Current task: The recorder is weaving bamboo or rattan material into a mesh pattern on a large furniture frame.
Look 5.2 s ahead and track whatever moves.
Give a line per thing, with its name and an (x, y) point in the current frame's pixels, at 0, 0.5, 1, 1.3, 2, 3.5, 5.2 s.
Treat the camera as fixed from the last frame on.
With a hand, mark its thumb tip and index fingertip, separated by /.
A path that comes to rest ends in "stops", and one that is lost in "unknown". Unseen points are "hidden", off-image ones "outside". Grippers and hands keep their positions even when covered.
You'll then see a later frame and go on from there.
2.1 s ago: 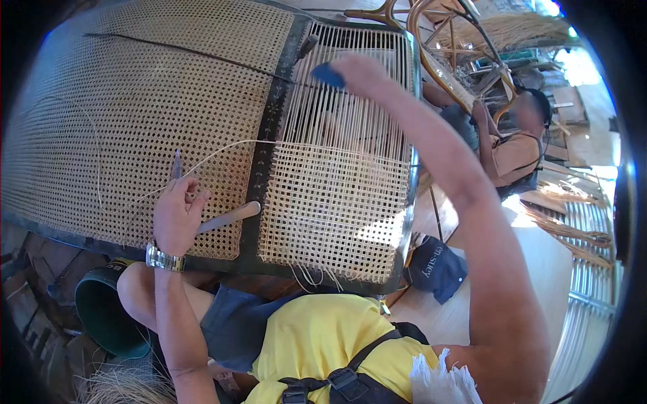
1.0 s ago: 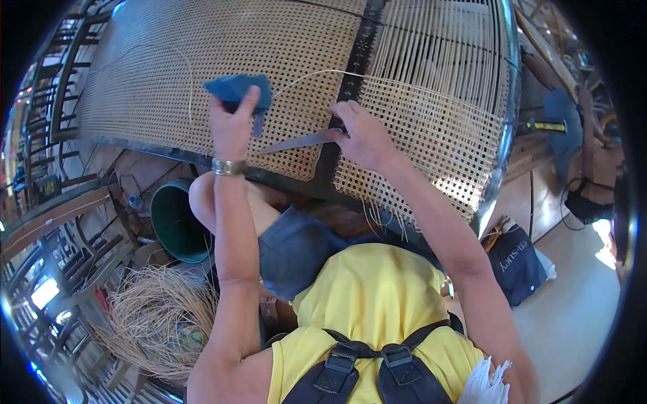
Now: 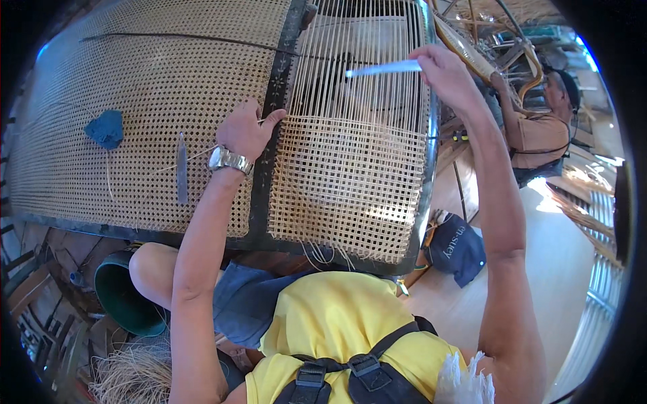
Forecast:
long flat metal blade: (388, 68) (351, 98) (352, 106) (344, 104) (337, 78) (387, 74) (416, 116)
left hand: (276, 116)/(256, 117) (267, 115)/(251, 122) (264, 118)/(250, 124) (263, 117)/(251, 126) (264, 115)/(253, 122) (263, 110)/(252, 117) (261, 111)/(249, 119)
right hand: (415, 64)/(408, 67) (375, 82)/(369, 83) (379, 98)/(374, 101) (370, 95)/(363, 98) (365, 74)/(360, 77) (414, 73)/(409, 76) (456, 83)/(451, 84)

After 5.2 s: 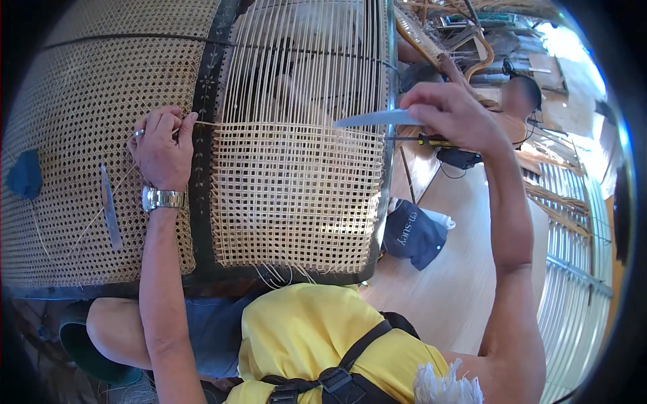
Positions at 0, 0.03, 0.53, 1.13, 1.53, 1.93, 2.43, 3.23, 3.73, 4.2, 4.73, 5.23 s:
long flat metal blade: (384, 118) (386, 113) (390, 116) (416, 96) (422, 102) (399, 98) (380, 63) (385, 60) (348, 85) (328, 102) (312, 101) (357, 42)
right hand: (432, 82)/(424, 80) (431, 85)/(423, 84) (429, 95)/(424, 95) (443, 97)/(441, 98) (450, 90)/(446, 92) (428, 92)/(423, 91) (404, 73)/(399, 75) (415, 73)/(411, 72) (374, 78)/(371, 79) (362, 82)/(357, 83) (347, 76)/(343, 81) (390, 62)/(385, 60)

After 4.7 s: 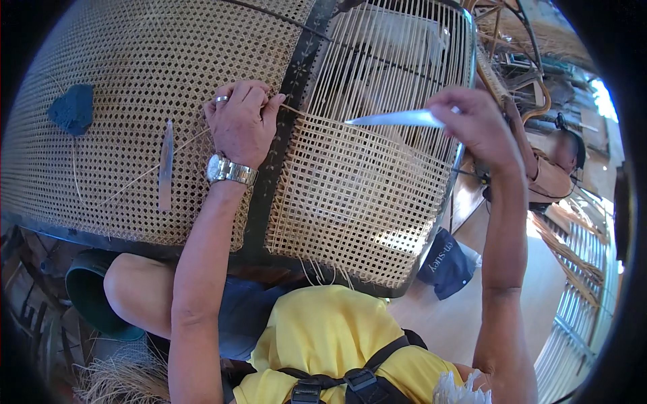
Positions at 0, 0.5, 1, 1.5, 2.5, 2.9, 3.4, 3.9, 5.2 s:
blue sponge: (72, 109) (72, 109) (72, 109) (72, 109) (72, 109) (72, 109) (72, 109) (72, 109) (361, 160)
long flat metal blade: (400, 118) (451, 75) (436, 135) (509, 139) (323, 254) (246, 263) (284, 257) (292, 265) (100, 208)
long thin rattan strand: (200, 133) (201, 136) (214, 136) stops
left hand: (280, 100)/(267, 98) (277, 98)/(262, 103) (369, 228)/(364, 185) (375, 204)/(366, 167) (318, 234)/(334, 226) (245, 233)/(255, 243) (309, 263)/(296, 275) (314, 258)/(303, 268) (92, 183)/(101, 187)
right hand: (437, 105)/(432, 107) (476, 103)/(471, 99) (461, 127)/(457, 125) (528, 172)/(524, 156) (363, 271)/(364, 262) (427, 219)/(417, 209) (435, 201)/(436, 185) (442, 200)/(449, 185) (385, 148)/(386, 150)

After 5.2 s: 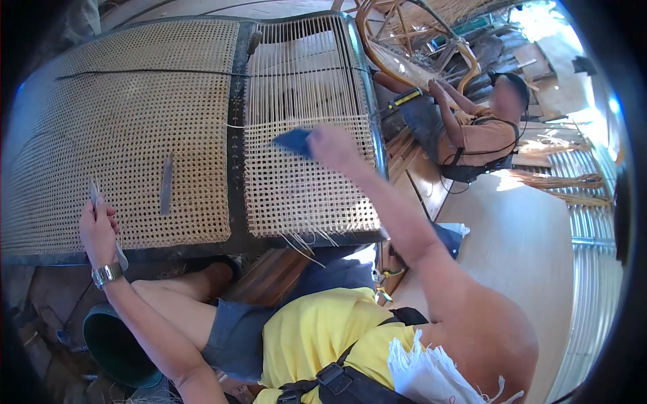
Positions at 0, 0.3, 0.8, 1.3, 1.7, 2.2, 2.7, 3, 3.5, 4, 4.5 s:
blue sponge: (295, 142) (338, 146) (293, 191) (366, 106) (281, 108) (236, 218) (318, 44) (256, 87) (271, 56) (309, 10) (344, 106)
long flat metal blade: (105, 220) (105, 204) (117, 182) (122, 175) (121, 184) (126, 167) (121, 169) (133, 160) (119, 196) stops
left hand: (100, 196)/(106, 204) (104, 176)/(111, 186) (118, 155)/(124, 165) (124, 151)/(130, 160) (122, 162)/(127, 169) (132, 158)/(133, 158) (127, 161)/(128, 161) (133, 163)/(134, 164) (122, 188)/(122, 188) (120, 185)/(120, 186) (121, 197)/(121, 196)
right hand: (312, 131)/(317, 135) (355, 157)/(355, 156) (287, 215)/(291, 211) (357, 114)/(359, 113) (293, 115)/(295, 113) (255, 212)/(255, 207) (330, 42)/(335, 43) (260, 83)/(260, 78) (278, 37)/(280, 42) (319, 12)/(320, 10) (359, 118)/(354, 112)

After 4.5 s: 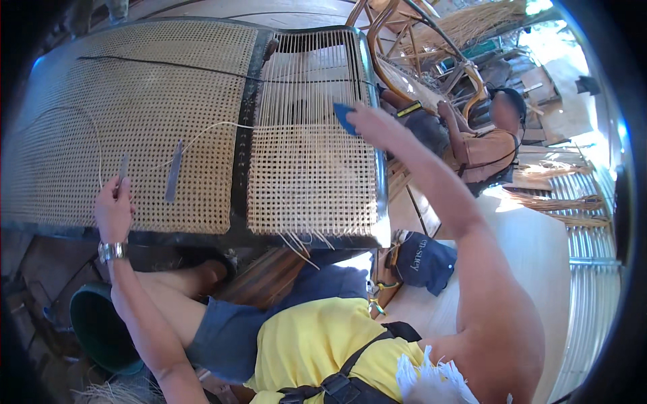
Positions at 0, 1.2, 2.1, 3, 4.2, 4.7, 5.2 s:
blue sponge: (346, 117) (78, 304) hidden (163, 108) (283, 125) (311, 41) (325, 25)
long flat metal blade: (120, 182) (192, 174) stops
left hand: (125, 182)/(125, 181) (79, 296)/(64, 305) (111, 317)/(110, 319) (172, 106)/(166, 101) (272, 131)/(273, 117) (307, 41)/(293, 35) (319, 23)/(318, 24)
right hand: (360, 129)/(355, 123) (259, 203)/(247, 175) (375, 188)/(380, 173) (360, 166)/(366, 153) (364, 169)/(370, 160) (365, 178)/(370, 167) (360, 179)/(364, 170)

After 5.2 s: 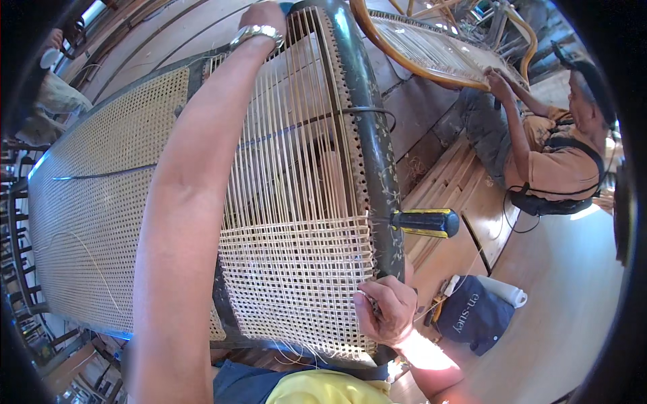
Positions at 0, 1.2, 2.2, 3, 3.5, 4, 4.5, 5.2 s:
blue sponge: (284, 9) (172, 121) (160, 148) stops
long thin rattan strand: (93, 261) (93, 261) (203, 224) (153, 276) hidden hidden hidden hidden
left hand: (275, 11)/(277, 11) (169, 132)/(164, 124) (207, 207)/(194, 207) unknown
right hand: (364, 292)/(367, 287) (368, 277)/(370, 277) (369, 270)/(372, 269) (365, 262)/(368, 256) (387, 213)/(389, 196) (391, 205)/(401, 184) (256, 335)/(260, 300) outside

